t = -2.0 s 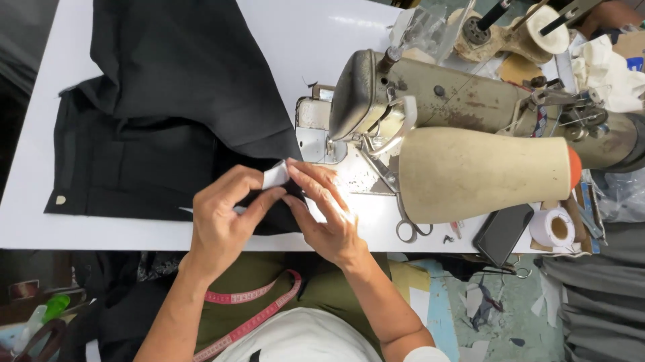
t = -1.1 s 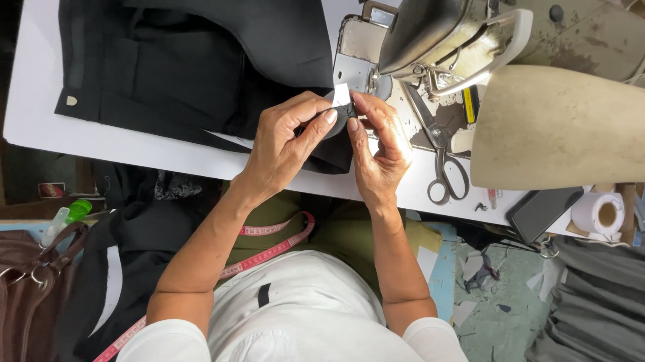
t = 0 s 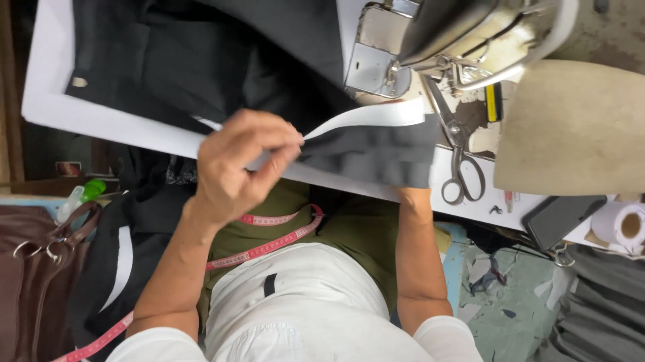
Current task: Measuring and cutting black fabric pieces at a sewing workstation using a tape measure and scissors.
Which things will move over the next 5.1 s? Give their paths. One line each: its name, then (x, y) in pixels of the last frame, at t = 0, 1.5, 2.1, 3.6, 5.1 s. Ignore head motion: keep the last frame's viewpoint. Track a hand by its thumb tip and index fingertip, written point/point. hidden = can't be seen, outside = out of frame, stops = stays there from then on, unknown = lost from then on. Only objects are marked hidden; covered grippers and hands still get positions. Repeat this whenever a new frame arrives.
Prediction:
black trousers with white interfacing strip: (237, 65) (257, 78) (261, 75) (272, 72) (262, 77)
left hand: (300, 148)/(301, 142) (227, 137)/(234, 140) (281, 118)/(284, 127) (398, 157)/(395, 155) (384, 151)/(387, 156)
right hand: (368, 142)/(357, 121) (413, 148)/(421, 158) (411, 156)/(416, 164) (413, 168)/(409, 146) (403, 165)/(403, 157)

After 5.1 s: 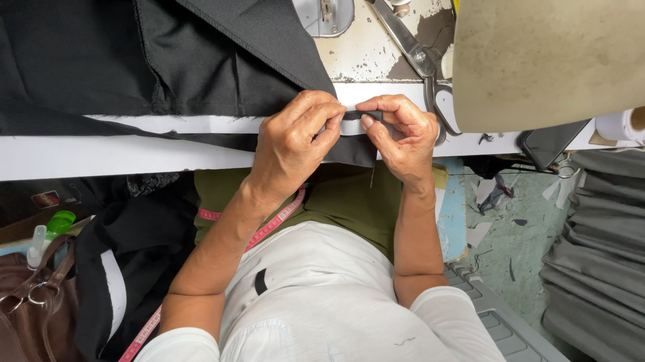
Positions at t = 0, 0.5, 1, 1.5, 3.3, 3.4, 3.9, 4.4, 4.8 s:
black trousers with white interfacing strip: (156, 55) (156, 57) (156, 59) (160, 60) (161, 40) stops
black-handled tailor's scissors: (423, 66) (423, 66) (423, 66) (423, 66) (454, 177) (438, 198) (427, 182) (429, 179) (427, 177)
left hand: (337, 108)/(341, 114) (334, 105)/(340, 118) (332, 104)/(338, 115) (335, 107)/(340, 108) (342, 83)/(352, 96) (344, 84)/(354, 95) (351, 91)/(356, 94) stops
right hand: (367, 117)/(364, 108) (363, 115)/(362, 107) (367, 111)/(360, 104) (366, 109)/(360, 104) (430, 117)/(412, 127) (412, 134)/(392, 144) (383, 114)/(377, 140) (380, 110)/(383, 146) (380, 110)/(379, 142)

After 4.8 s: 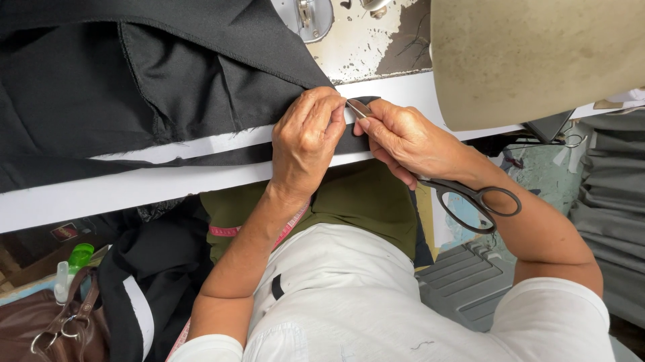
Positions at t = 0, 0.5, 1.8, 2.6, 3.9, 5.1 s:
black-handled tailor's scissors: (424, 175) (422, 176) (414, 167) (402, 155) (432, 182) (433, 180)
right hand: (367, 116)/(371, 146) (366, 118)/(371, 149) (358, 119)/(374, 120) (353, 108)/(355, 102) (364, 123)/(358, 147) (360, 120)/(368, 148)

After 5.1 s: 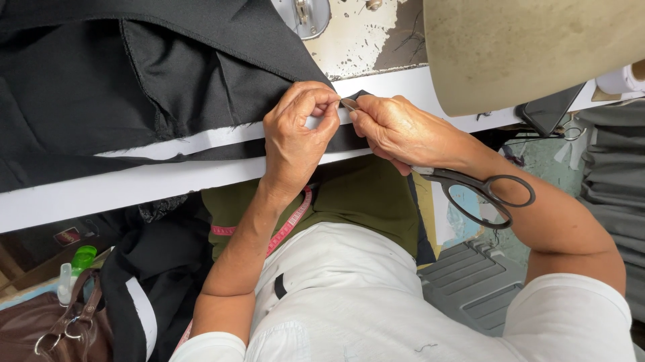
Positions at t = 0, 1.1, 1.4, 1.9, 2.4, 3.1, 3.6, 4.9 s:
black-handled tailor's scissors: (431, 171) (399, 153) (407, 159) (418, 178) stops
right hand: (357, 113)/(366, 141) (347, 99)/(356, 110) (375, 91)/(368, 93) (354, 116)/(351, 141) stops

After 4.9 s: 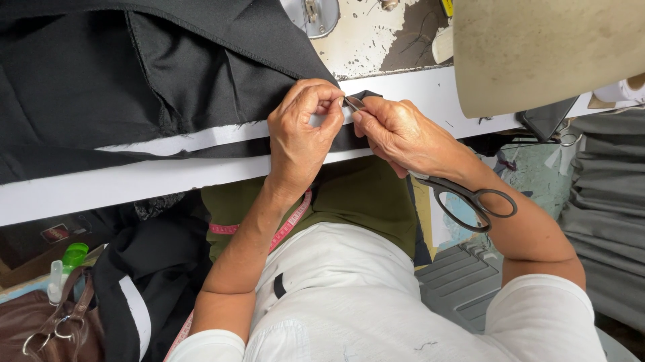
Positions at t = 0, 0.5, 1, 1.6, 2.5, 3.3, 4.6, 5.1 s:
black trousers with white interfacing strip: (152, 70) (153, 70) (152, 71) (151, 72) (150, 71) (151, 72) (99, 44) (85, 29)
black-handled tailor's scissors: (422, 174) (419, 174) (422, 174) (421, 174) (420, 174) (418, 174) (426, 88) (448, 97)
left hand: (337, 97)/(341, 99) (337, 97)/(340, 99) (336, 96)/(340, 98) (335, 96)/(339, 98) (335, 97)/(338, 99) (334, 97)/(338, 98) (337, 141)/(331, 109) (327, 137)/(314, 115)
right hand: (362, 114)/(360, 139) (359, 113)/(362, 139) (361, 112)/(362, 139) (360, 115)/(360, 139) (357, 111)/(361, 138) (361, 113)/(368, 137) (368, 17)/outside (325, 124)/(323, 101)

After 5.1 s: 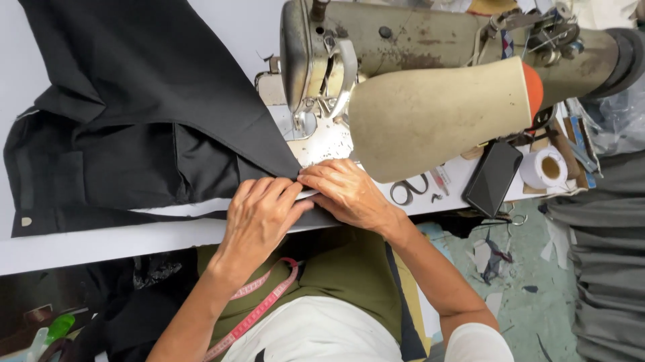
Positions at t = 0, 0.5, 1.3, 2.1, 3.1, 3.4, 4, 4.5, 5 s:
black trousers with white interfacing strip: (151, 131) (138, 132) (124, 129) (118, 125) (128, 124) (127, 123) (131, 125) (134, 137) (143, 170)
left hand: (306, 207)/(296, 190) (243, 224)/(235, 194) (165, 174)/(190, 176) (192, 170)/(185, 158) (276, 192)/(273, 188) (276, 193)/(273, 190) (276, 191)/(271, 191) (276, 187)/(271, 191) (270, 182)/(259, 179)
right hand: (304, 196)/(302, 179) (297, 197)/(298, 200) (285, 192)/(274, 186) (274, 181)/(273, 173) (282, 165)/(277, 159) (282, 166)/(276, 160) (281, 166)/(276, 161) (280, 167)/(274, 159) (281, 158)/(279, 153)

